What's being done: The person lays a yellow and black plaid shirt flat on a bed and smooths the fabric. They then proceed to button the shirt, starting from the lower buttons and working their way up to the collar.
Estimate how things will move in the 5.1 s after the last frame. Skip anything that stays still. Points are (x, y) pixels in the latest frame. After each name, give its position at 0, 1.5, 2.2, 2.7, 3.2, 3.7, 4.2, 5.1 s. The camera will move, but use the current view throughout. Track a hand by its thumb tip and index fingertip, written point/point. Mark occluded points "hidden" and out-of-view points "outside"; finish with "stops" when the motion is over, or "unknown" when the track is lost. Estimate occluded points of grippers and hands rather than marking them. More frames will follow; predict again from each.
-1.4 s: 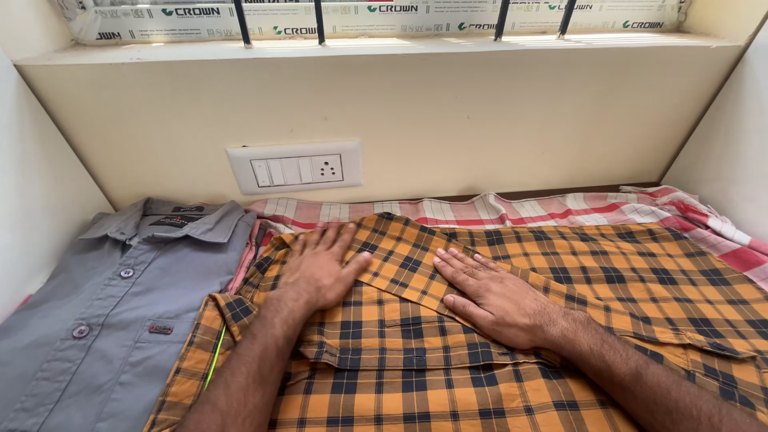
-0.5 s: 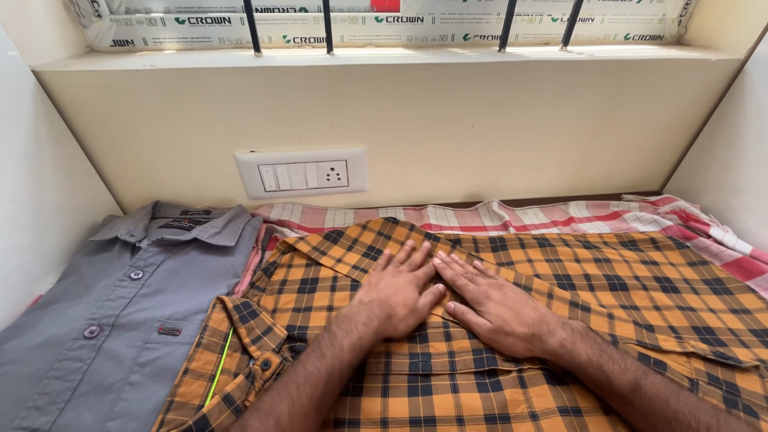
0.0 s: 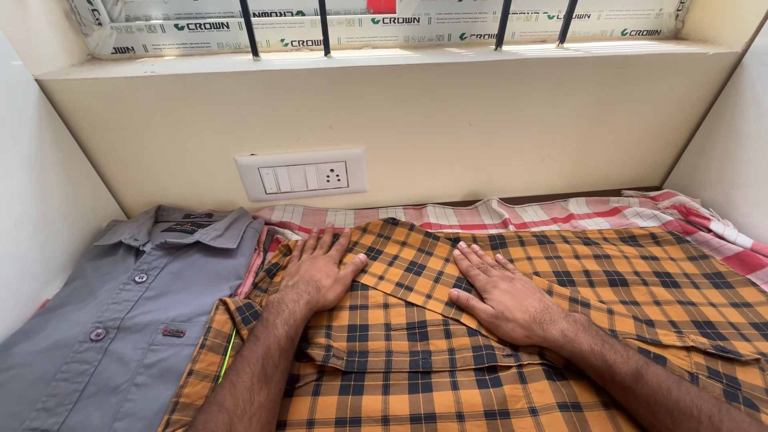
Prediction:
left hand: (365, 257)/(345, 230) (396, 268)/(376, 235) (455, 282)/(441, 250) (391, 264)/(373, 234) (363, 252)/(341, 228) (343, 239)/(307, 212) (472, 307)/(454, 259) (392, 258)/(366, 234)
right hand: (457, 292)/(460, 253) (474, 296)/(484, 254) (464, 320)/(456, 272) (477, 305)/(475, 262) (517, 312)/(509, 267) (517, 305)/(517, 267) (497, 332)/(480, 282) (542, 323)/(544, 278)

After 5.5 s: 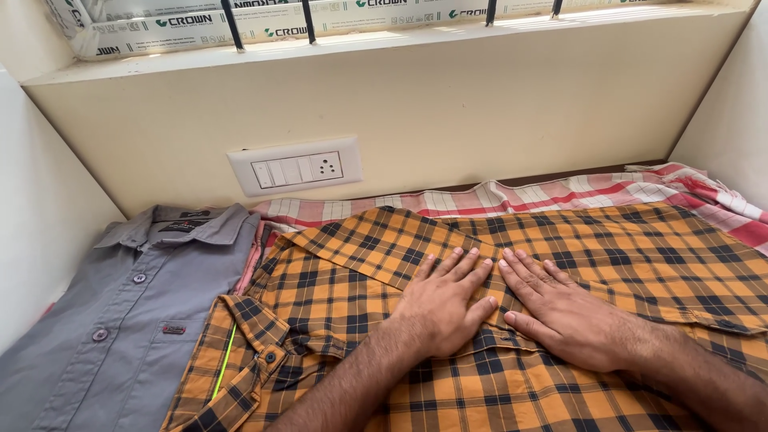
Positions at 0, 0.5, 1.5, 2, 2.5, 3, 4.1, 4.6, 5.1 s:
left hand: (495, 301)/(483, 260) (479, 300)/(459, 251) (433, 264)/(415, 230) (410, 257)/(394, 225) (382, 247)/(366, 219) (356, 239)/(330, 219) (488, 314)/(470, 260) (461, 293)/(444, 249) (464, 284)/(443, 247)
right hand: (510, 316)/(503, 262) (540, 323)/(533, 265) (558, 328)/(553, 266) (557, 331)/(554, 266) (557, 327)/(556, 267) (556, 330)/(554, 266) (522, 313)/(512, 260) (536, 308)/(531, 257) (543, 307)/(546, 255)

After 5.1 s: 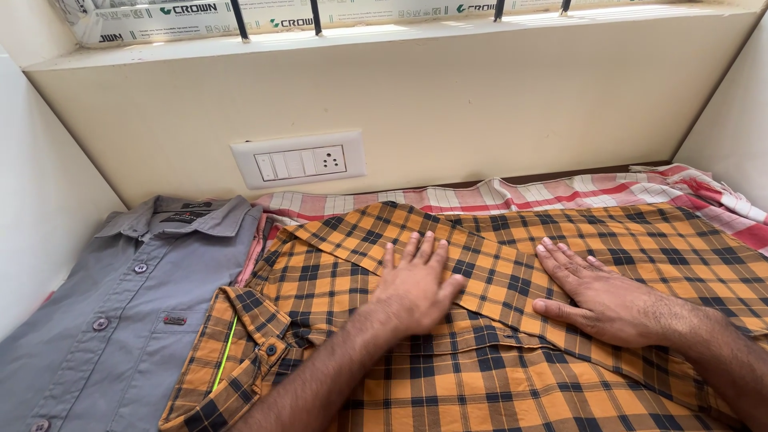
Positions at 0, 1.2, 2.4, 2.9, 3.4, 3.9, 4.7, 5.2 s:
left hand: (465, 279)/(445, 242) (476, 290)/(460, 250) (436, 260)/(408, 227) (512, 313)/(494, 261) (471, 285)/(446, 242) (483, 285)/(463, 240) (509, 313)/(502, 271) (485, 293)/(468, 251)
right hand: (543, 303)/(548, 253) (561, 310)/(563, 258) (563, 314)/(577, 264) (548, 331)/(529, 271) (559, 325)/(552, 269) (563, 327)/(568, 270) (559, 338)/(551, 275) (565, 337)/(568, 274)

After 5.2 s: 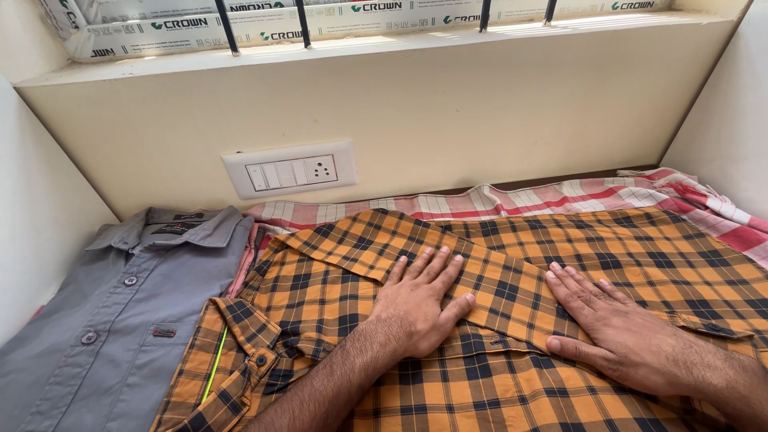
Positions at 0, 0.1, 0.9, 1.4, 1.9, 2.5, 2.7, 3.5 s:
left hand: (473, 298)/(457, 256) (464, 291)/(447, 252) (445, 282)/(398, 238) (500, 337)/(500, 288) (498, 325)/(490, 277) (461, 299)/(446, 257) (444, 287)/(429, 249) (367, 257)/(351, 228)
right hand: (554, 341)/(555, 278) (556, 339)/(559, 279) (580, 330)/(594, 282) (542, 352)/(522, 286) (579, 351)/(568, 285) (611, 357)/(607, 304) (616, 362)/(617, 306) (666, 406)/(660, 326)

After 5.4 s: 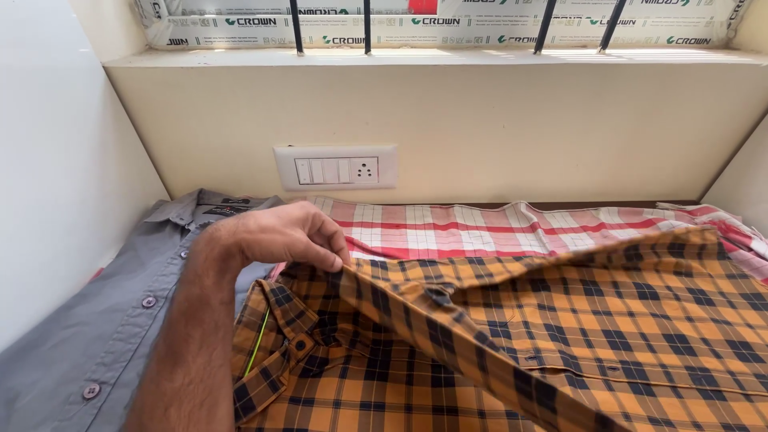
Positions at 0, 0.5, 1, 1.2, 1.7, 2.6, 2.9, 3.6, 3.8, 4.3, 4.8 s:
yellow and black plaid shirt: (492, 341) (501, 347) (503, 345) (489, 356) (503, 357) (513, 360) (513, 360) (507, 358) (508, 361) (508, 367) (504, 366)
left hand: (338, 265)/(342, 263) (353, 265)/(350, 264) (499, 354)/(488, 326) (491, 342)/(505, 322) (489, 331)/(475, 327) (465, 341)/(446, 278) (466, 342)/(441, 274) (482, 316)/(458, 301) (484, 317)/(468, 291) (404, 265)/(386, 258) (399, 266)/(387, 260)

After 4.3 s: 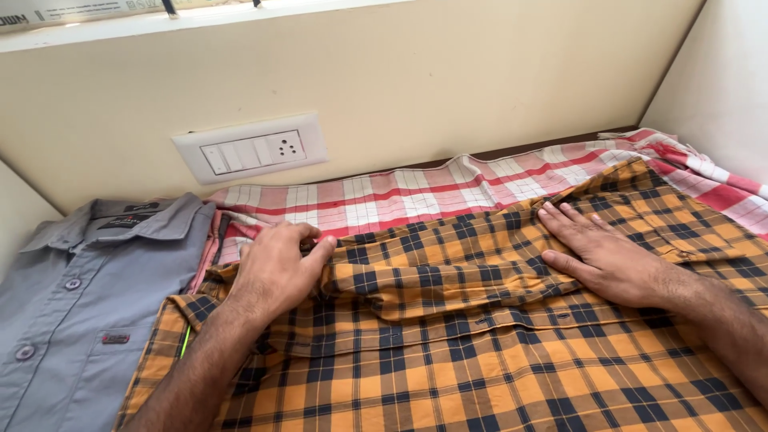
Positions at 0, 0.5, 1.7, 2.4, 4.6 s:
yellow and black plaid shirt: (449, 331) (444, 331) (449, 330) (451, 325) (450, 315)
left hand: (331, 245)/(314, 239) (327, 247)/(315, 241) (281, 240)/(271, 243) (265, 229)/(260, 233) (248, 283)/(236, 280)
right hand: (548, 258)/(541, 212) (602, 208)/(619, 185) (637, 223)/(671, 209) (660, 220)/(684, 207) (673, 121)/(665, 94)

